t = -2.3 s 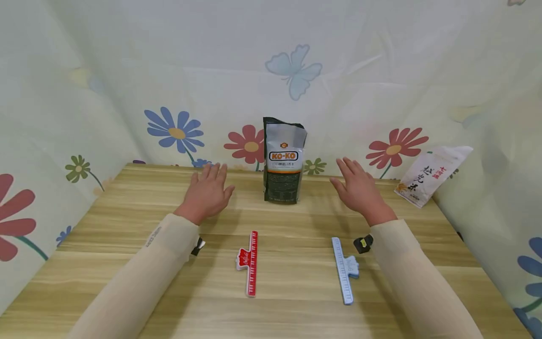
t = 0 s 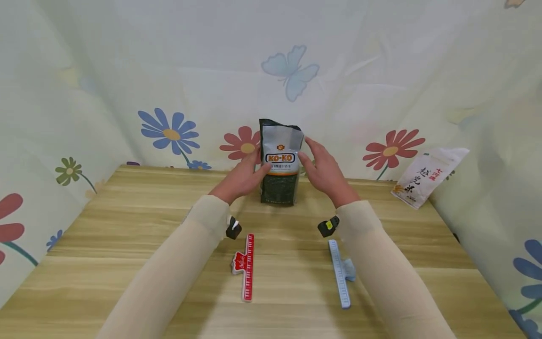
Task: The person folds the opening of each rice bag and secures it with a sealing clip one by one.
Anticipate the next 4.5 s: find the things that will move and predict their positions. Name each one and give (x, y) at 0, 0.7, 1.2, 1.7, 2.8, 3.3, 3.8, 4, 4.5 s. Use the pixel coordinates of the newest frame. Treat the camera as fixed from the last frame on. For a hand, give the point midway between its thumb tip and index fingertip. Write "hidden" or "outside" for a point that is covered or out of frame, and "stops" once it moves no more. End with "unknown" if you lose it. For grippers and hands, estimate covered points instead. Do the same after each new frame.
green and silver KO-KO rice bag: (280, 164) (280, 168) (282, 172) (290, 186) (297, 217) stops
left hand: (264, 153) (262, 146) (262, 152) (269, 159) (278, 186) (297, 175) stops
right hand: (296, 146) (294, 145) (297, 147) (308, 155) (317, 181) (316, 183) (313, 185) stops

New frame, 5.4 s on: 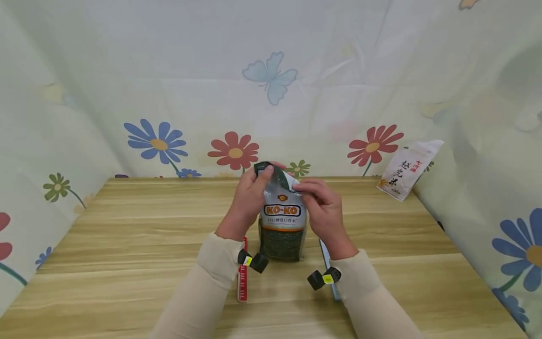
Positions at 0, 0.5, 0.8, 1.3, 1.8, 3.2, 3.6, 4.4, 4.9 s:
left hand: (274, 168) (282, 176) (282, 175) (279, 171) (284, 186) stops
right hand: (292, 188) (291, 187) (288, 182) (291, 186) (293, 186) (315, 199) (319, 207) (326, 234) (331, 244)

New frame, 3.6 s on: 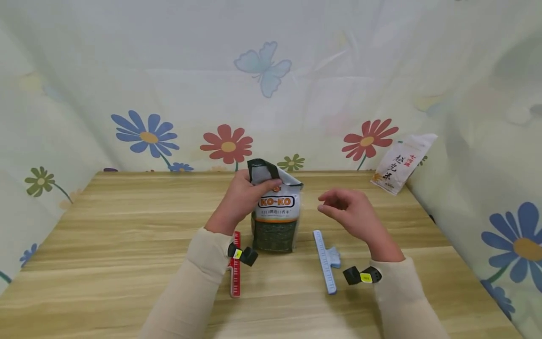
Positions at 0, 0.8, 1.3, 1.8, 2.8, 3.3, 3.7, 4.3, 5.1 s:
light blue sealing clip: (327, 260) (327, 260) (327, 260) (326, 258) (329, 240) (327, 216) (330, 206) (333, 199) (327, 199)
right hand: (312, 203) (319, 229) (324, 239) (325, 247) (322, 233) (324, 216) (328, 204) (334, 194) (331, 192)

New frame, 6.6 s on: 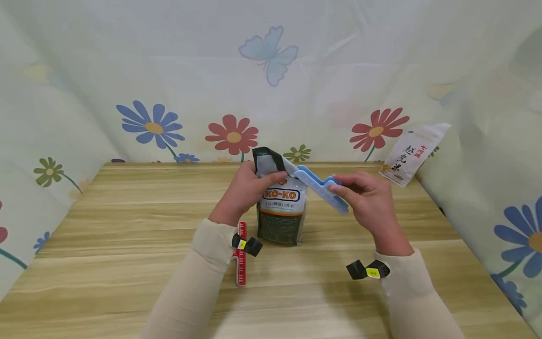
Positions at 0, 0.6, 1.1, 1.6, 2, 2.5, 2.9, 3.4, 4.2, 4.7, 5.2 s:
light blue sealing clip: (322, 189) (314, 184) (312, 183) (308, 181) (305, 179) (302, 177) (297, 175) (293, 172) (288, 169) stops
right hand: (326, 182) (318, 177) (314, 174) (312, 172) (310, 170) (306, 168) (301, 167) (298, 165) (293, 161) stops

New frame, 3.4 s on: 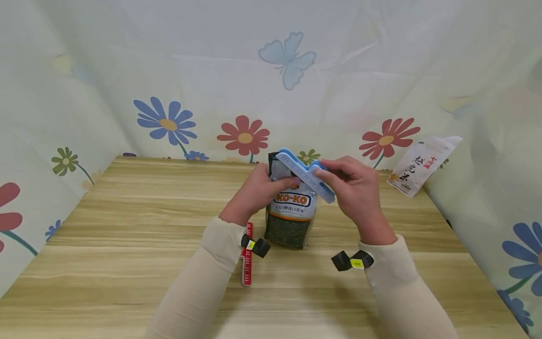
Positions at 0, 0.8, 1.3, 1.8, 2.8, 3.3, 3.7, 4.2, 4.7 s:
green and silver KO-KO rice bag: (290, 202) (290, 203) (289, 203) (293, 203) (297, 201) (293, 200) (275, 187) (238, 181) (208, 197)
light blue sealing clip: (307, 175) (302, 172) (301, 170) (303, 169) (229, 181) stops
left hand: (295, 177) (295, 177) (295, 177) (296, 176) (277, 197) (275, 198) (257, 186) (222, 179) (195, 188)
right hand: (312, 168) (307, 164) (306, 163) (308, 161) (304, 202) (294, 202) (277, 190) (245, 187) (221, 193)

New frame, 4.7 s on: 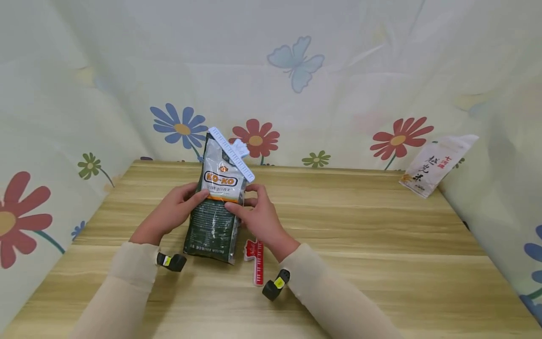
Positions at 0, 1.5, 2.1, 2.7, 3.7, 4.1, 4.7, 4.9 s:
green and silver KO-KO rice bag: (218, 199) (219, 216) (226, 217) (234, 216) stops
left hand: (207, 189) (200, 203) (205, 193) (224, 186) (269, 185) (287, 187) (309, 186) (316, 187)
right hand: (232, 194) (227, 209) (242, 202) (260, 195) (298, 182) (310, 178) (331, 174) (339, 173)

